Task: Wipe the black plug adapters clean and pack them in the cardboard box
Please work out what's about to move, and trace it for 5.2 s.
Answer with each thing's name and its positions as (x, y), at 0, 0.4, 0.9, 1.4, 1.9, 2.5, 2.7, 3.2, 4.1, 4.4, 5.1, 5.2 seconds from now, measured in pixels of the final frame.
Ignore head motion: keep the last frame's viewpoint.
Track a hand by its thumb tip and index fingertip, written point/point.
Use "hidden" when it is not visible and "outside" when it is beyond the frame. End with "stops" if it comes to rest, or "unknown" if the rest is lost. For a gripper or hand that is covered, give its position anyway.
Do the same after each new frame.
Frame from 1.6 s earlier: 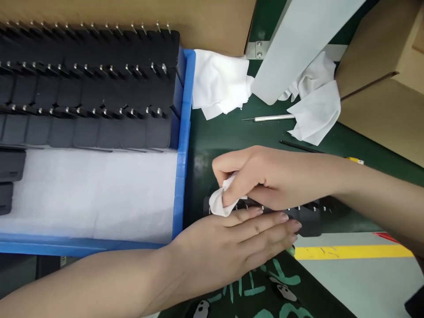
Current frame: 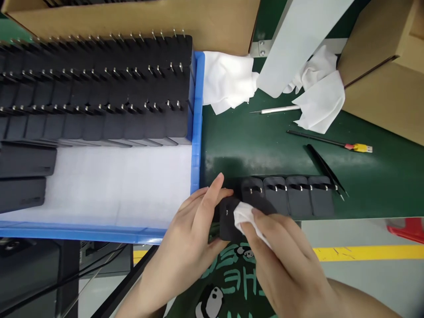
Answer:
white wiping cloth: (246, 217) (245, 229) (244, 246) (242, 264) (312, 275) (267, 222) (319, 220) (266, 231) (315, 253) (334, 261) outside outside
black plug adapter: (229, 219) (227, 218) (229, 219) (231, 223) (238, 226) (244, 220) (242, 220) (240, 219) (244, 213) (252, 251) stops
black plug adapter: (252, 190) (252, 190) (252, 190) (252, 190) (252, 190) (255, 198) (256, 207) (256, 202) (257, 205) (267, 220) outside outside
left hand: (223, 222)/(223, 176) (217, 222)/(225, 178) (217, 223)/(224, 177) (222, 223)/(222, 176) (243, 226)/(247, 176) (249, 219)/(258, 177) (249, 218)/(257, 180) (240, 213)/(255, 186) (261, 225)/(255, 181) (269, 234)/(269, 194) unknown

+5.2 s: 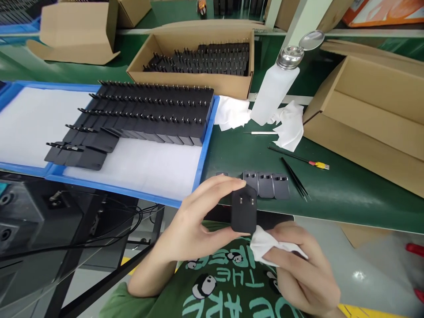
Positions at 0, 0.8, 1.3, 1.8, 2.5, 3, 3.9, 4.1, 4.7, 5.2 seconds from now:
white wiping cloth: (265, 245) (241, 231) (300, 247) (267, 213) (282, 210) (311, 211) (267, 230) (265, 241) (262, 234) (263, 235)
black plug adapter: (244, 210) (245, 206) (248, 221) (255, 234) (256, 235) (246, 226) (244, 220) (238, 219) (243, 216) (248, 215)
left hand: (243, 229)/(247, 186) (241, 225)/(226, 177) (241, 233)/(230, 180) (246, 248)/(235, 194) (247, 252)/(243, 205) (238, 241)/(232, 200) (245, 246)/(227, 188) (242, 242)/(218, 186) (244, 236)/(230, 188) (246, 233)/(242, 190)
right hand: (281, 246)/(260, 253) (257, 245)/(235, 230) (311, 254)/(298, 267) (264, 215)/(258, 230) (284, 217)/(275, 223) (311, 217)/(305, 219) (273, 238)/(261, 246) (278, 249)/(267, 262) (269, 243)/(255, 246) (272, 247)/(261, 253)

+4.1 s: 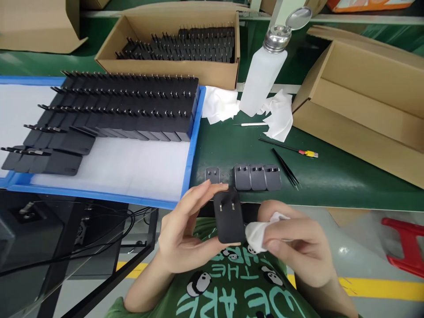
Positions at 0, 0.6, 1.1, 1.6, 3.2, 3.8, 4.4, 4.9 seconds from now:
white wiping cloth: (258, 235) (255, 229) (257, 229) (309, 225) (265, 224) (263, 222) (300, 205) (301, 194)
black plug adapter: (229, 216) (235, 212) (241, 210) (238, 211) (226, 209) (228, 207) (214, 177) (200, 173)
left hand: (235, 239)/(206, 183) (237, 231)/(220, 184) (239, 228)/(233, 185) (244, 238)/(229, 185) (234, 237)/(221, 181) (238, 236)/(228, 179) (220, 201)/(215, 144) (218, 211)/(191, 128)
right hand: (272, 243)/(262, 257) (263, 237)/(248, 242) (266, 240)/(255, 248) (318, 232)/(303, 235) (274, 226)/(262, 225) (272, 225)/(261, 226) (305, 209)/(305, 204) unknown

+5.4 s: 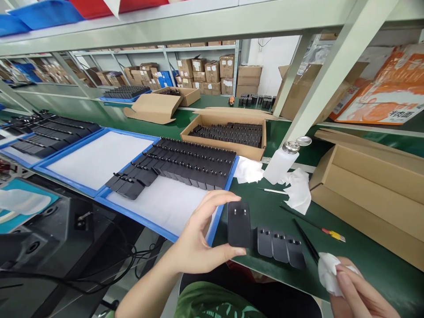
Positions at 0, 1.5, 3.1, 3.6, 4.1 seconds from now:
white wiping cloth: (331, 272) (327, 260) hidden (248, 223) hidden
black plug adapter: hidden hidden (233, 237) (214, 223) hidden
black plug adapter: (239, 224) hidden (233, 265) (217, 246) hidden
black plug adapter: (264, 242) (264, 242) (236, 299) (224, 270) hidden
left hand: (244, 257)/(239, 200) (265, 270)/(269, 220) (216, 224)/(243, 239) (202, 218)/(219, 217) unknown
right hand: (335, 275)/(344, 266) (339, 271)/(337, 262) unknown

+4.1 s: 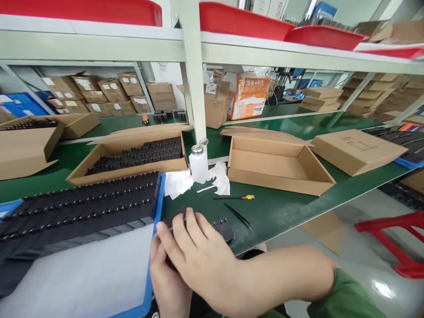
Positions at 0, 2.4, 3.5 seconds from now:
pair of black plug adapters: (223, 230) (223, 230) (194, 248)
right hand: (171, 251)/(159, 224) (243, 156)/(244, 152) (212, 268)/(202, 228)

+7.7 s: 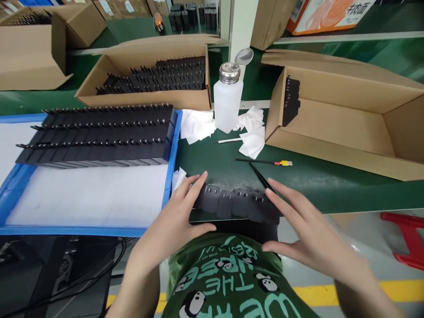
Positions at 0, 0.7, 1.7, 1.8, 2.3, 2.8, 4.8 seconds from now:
white wiping cloth: (179, 180) (179, 180) (230, 213) (219, 212) (262, 154) (238, 66) (223, 208)
bunch of black plug adapters: (258, 207) (260, 199) stops
left hand: (212, 220)/(209, 175) (190, 210)/(190, 186) (210, 225)/(215, 224) (209, 224)/(209, 218) (158, 209)/(167, 208) (149, 212)/(157, 209) (201, 219)/(202, 180)
right hand: (263, 240)/(262, 193) (250, 211)/(255, 178) (228, 240)/(211, 216) (222, 228)/(208, 203) (249, 152)/(243, 144) (234, 70)/(224, 78) (220, 227)/(213, 216)

